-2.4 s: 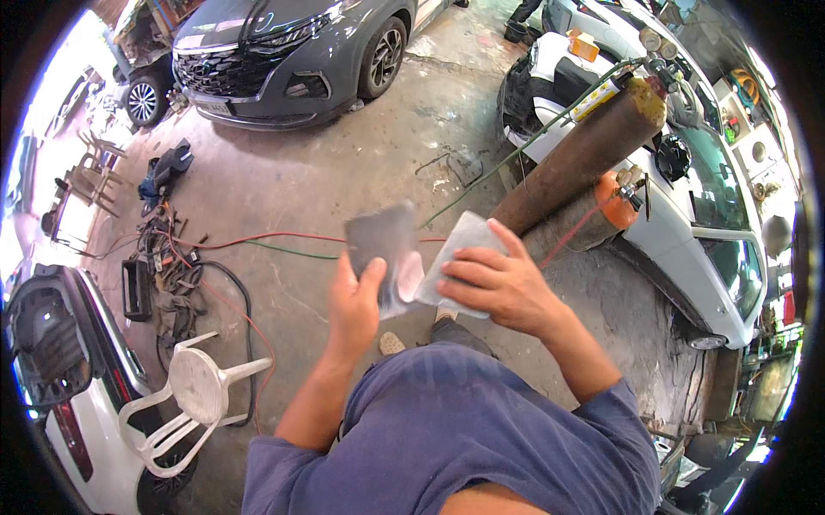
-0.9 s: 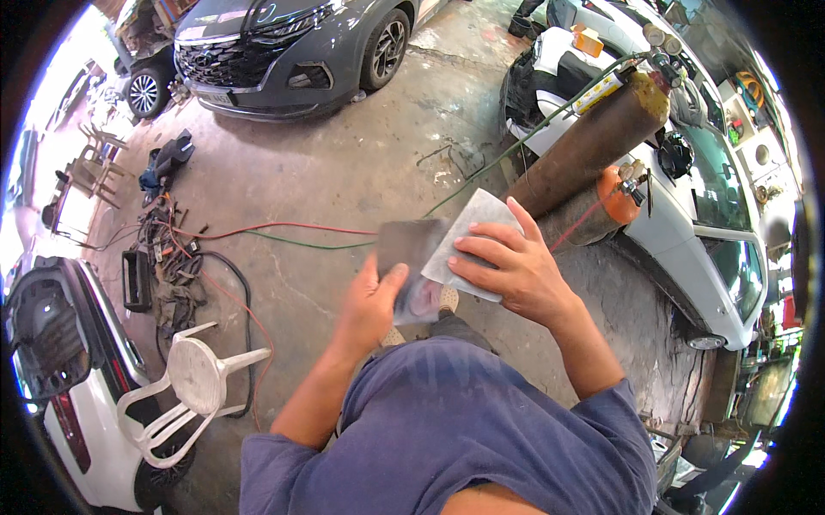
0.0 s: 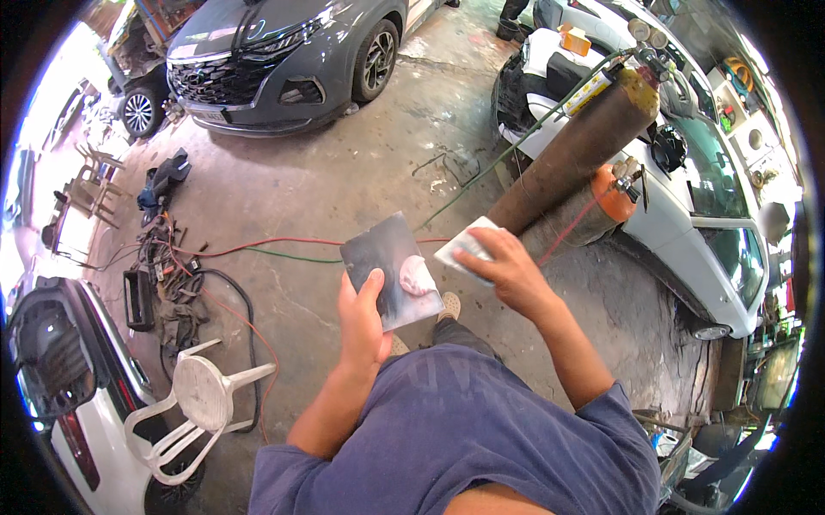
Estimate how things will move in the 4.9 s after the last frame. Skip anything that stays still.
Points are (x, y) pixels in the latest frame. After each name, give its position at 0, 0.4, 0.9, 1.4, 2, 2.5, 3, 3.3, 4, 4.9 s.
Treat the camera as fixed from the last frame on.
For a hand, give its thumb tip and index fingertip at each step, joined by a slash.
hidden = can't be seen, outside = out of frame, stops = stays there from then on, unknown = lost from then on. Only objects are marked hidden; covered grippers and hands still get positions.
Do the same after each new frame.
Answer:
dark metal putty plate with pink filler: (392, 272) (383, 259) (377, 251) (385, 270) (388, 282) (366, 246) (376, 264) (371, 260) (327, 240) (338, 104)
light metal putty spreader: (469, 250) (444, 264) (428, 302) (437, 269) (464, 262) (435, 301) (456, 253) (438, 263) (408, 288) (393, 99)
left hand: (378, 269)/(373, 251) (374, 265)/(370, 244) (370, 260)/(363, 238) (370, 269)/(369, 251) (380, 280)/(379, 257) (359, 259)/(354, 240) (364, 266)/(358, 247) (362, 266)/(355, 242) (323, 254)/(321, 238) (334, 104)/(333, 101)
right hand: (478, 277)/(451, 259) (469, 295)/(435, 285) (443, 336)/(415, 330) (452, 299)/(424, 279) (474, 298)/(442, 290) (454, 335)/(424, 328) (471, 286)/(436, 276) (464, 295)/(429, 285) (426, 325)/(391, 317) (403, 120)/(379, 107)

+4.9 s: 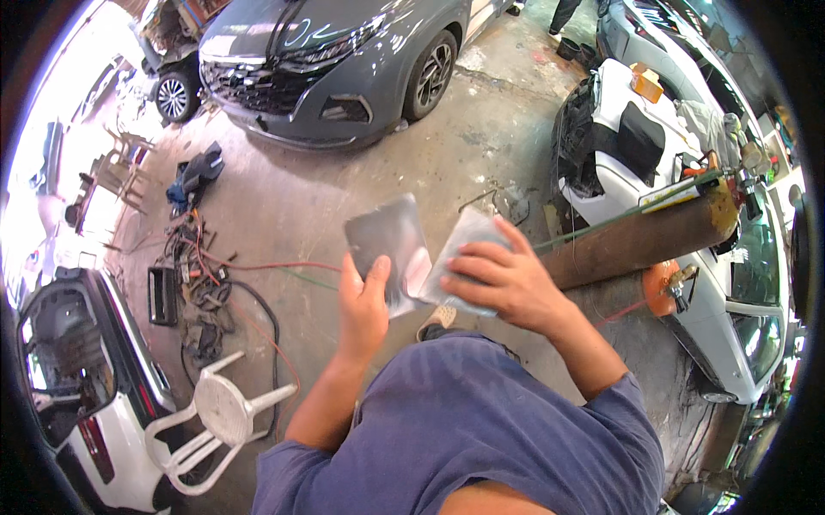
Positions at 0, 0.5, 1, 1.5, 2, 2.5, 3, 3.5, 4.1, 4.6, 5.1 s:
dark metal putty plate with pink filler: (391, 254) (438, 124) (422, 71) (395, 27) (430, 33) (503, 14) (538, 17) (530, 3) outside (520, 7) outside
light metal putty spreader: (465, 260) (478, 181) (444, 85) (458, 48) (458, 18) (527, 35) (568, 23) (548, 26) (522, 11) (536, 20) (535, 8)
left hand: (386, 261)/(384, 241) (431, 131)/(426, 120) (417, 69)/(418, 69) (386, 21)/(392, 24) (431, 25)/(437, 32) (504, 8)/(506, 14) (537, 13)/(540, 17) outside/(531, 2) outside (518, 3)/(520, 6) outside
right hand: (474, 291)/(446, 279) (489, 209)/(466, 192) (446, 103)/(436, 80) (456, 51)/(462, 48) (463, 11)/(465, 16) (531, 32)/(531, 37) (563, 25)/(570, 25) (545, 32)/(545, 22) (519, 14)/(516, 8) (531, 27)/(533, 16) (534, 12)/(531, 6)

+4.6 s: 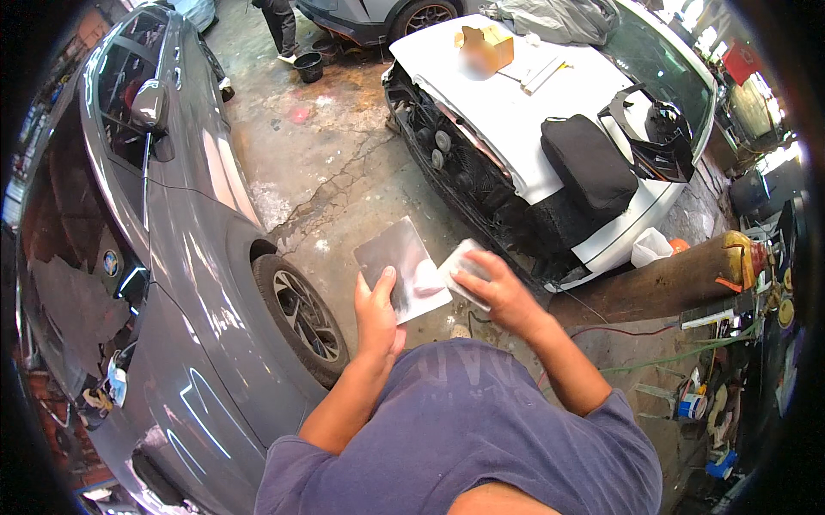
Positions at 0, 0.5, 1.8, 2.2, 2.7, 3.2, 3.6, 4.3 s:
dark metal putty plate with pink filler: (402, 268) (395, 248) (403, 260) (410, 254) (408, 269) (402, 249) (420, 231) (404, 201)
light metal putty spreader: (465, 272) (465, 273) (466, 274) (451, 295) (467, 276) (467, 274) (465, 290) (460, 200)
left hand: (392, 268)/(389, 254) (396, 254)/(392, 236) (400, 265)/(389, 240) (408, 262)/(403, 238) (396, 267)/(389, 250) (400, 260)/(392, 238) (420, 241)/(407, 217) (401, 203)/(389, 194)
right hand: (477, 298)/(460, 277) (482, 296)/(461, 286) (482, 303)/(457, 297) (465, 323)/(439, 317) (476, 302)/(457, 282) (482, 300)/(459, 294) (477, 314)/(455, 309) (474, 225)/(454, 217)

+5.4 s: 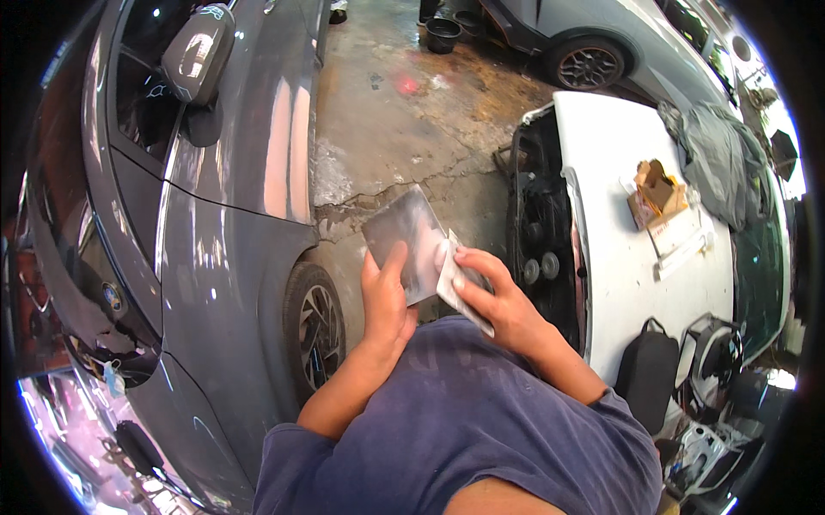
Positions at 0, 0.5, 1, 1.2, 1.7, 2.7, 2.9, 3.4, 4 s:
dark metal putty plate with pink filler: (409, 245) (424, 151) (264, 87) (237, 81) (185, 190) (437, 144) (420, 148) (412, 153) (411, 149)
light metal putty spreader: (459, 283) (478, 127) (346, 48) (306, 64) (280, 139) (327, 199) (320, 199) (306, 196) (300, 191)
left hand: (404, 244)/(402, 228) (398, 150)/(396, 145) (267, 91)/(238, 105) (241, 90)/(213, 103) (199, 173)/(188, 224) (444, 143)/(444, 145) (426, 147)/(425, 150) (417, 151)/(416, 154) (416, 149)/(415, 151)
right hand: (467, 309)/(450, 287) (481, 136)/(476, 121) (366, 66)/(336, 61) (331, 73)/(298, 78) (279, 130)/(273, 148) (327, 202)/(325, 196) (321, 203)/(318, 198) (307, 200)/(303, 194) (300, 194)/(296, 188)

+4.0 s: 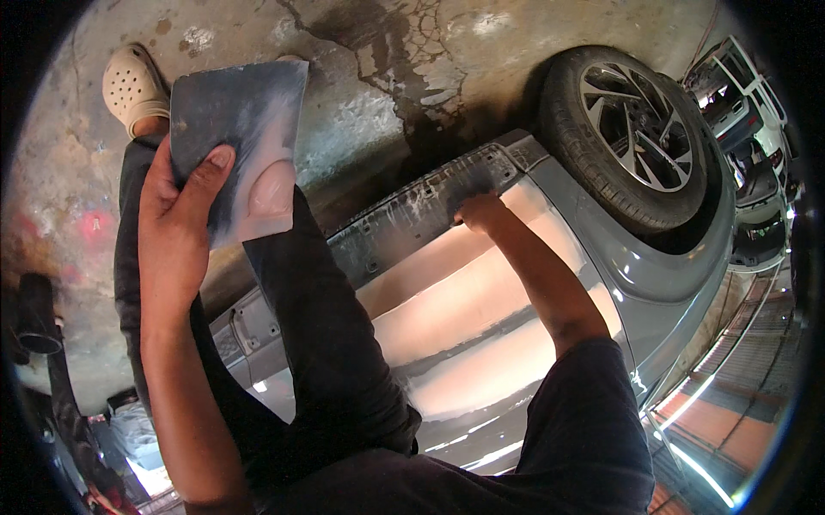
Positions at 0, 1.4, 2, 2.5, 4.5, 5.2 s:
dark metal putty plate with pink filler: (239, 151) (236, 140) (248, 142) (261, 147) (177, 133) (184, 131)
light metal putty spreader: (460, 216) (484, 210) (490, 208) (468, 217) (460, 218) (454, 222)
left hand: (221, 146)/(220, 121) (220, 130)/(221, 109) (235, 134)/(235, 116) (246, 140)/(247, 122) (166, 159)/(165, 123) (170, 158)/(165, 121)
right hand: (473, 219)/(458, 223) (499, 211)/(481, 211) (502, 208)/(484, 209) (480, 219)/(464, 219) (471, 222)/(447, 220) (464, 222)/(450, 227)

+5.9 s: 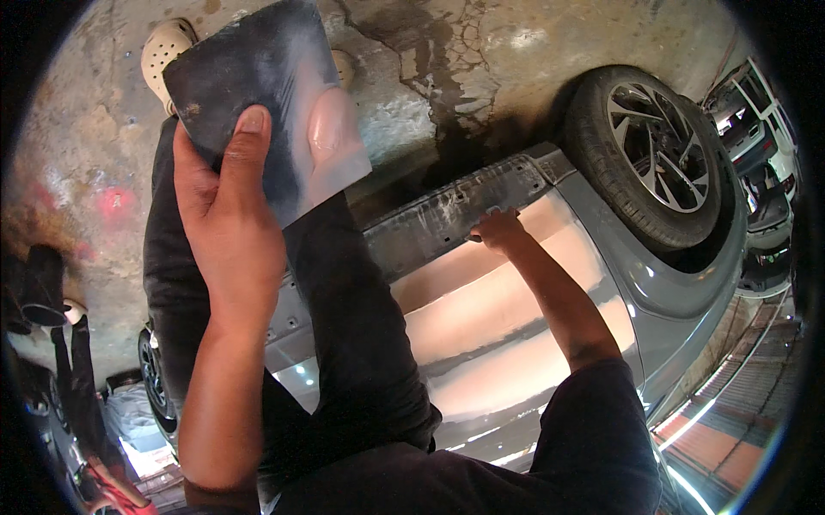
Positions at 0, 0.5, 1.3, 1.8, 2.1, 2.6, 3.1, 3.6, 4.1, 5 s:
dark metal putty plate with pink filler: (271, 107) (282, 110) (303, 115) (311, 120) (314, 121) (316, 121) (340, 139) (481, 263) (571, 414) (332, 192)
light metal putty spreader: (477, 234) (470, 244) (493, 225) (498, 233) (515, 235) (513, 231) (524, 240) (521, 347) (569, 387) (517, 254)
left hand: (258, 137)/(249, 92) (264, 134)/(269, 98) (286, 119)/(280, 104) (298, 119)/(289, 104) (296, 119)/(291, 104) (300, 119)/(291, 101) (328, 130)/(324, 108) (478, 257)/(470, 235) (560, 470)/(533, 425) (304, 216)/(281, 156)
right hand: (484, 237)/(477, 236) (475, 244)/(467, 246) (500, 227)/(488, 226) (499, 238)/(490, 235) (512, 249)/(500, 239) (507, 248)/(495, 237) (520, 255)/(503, 241) (496, 354)/(524, 343) (550, 397)/(560, 413) (529, 281)/(507, 261)

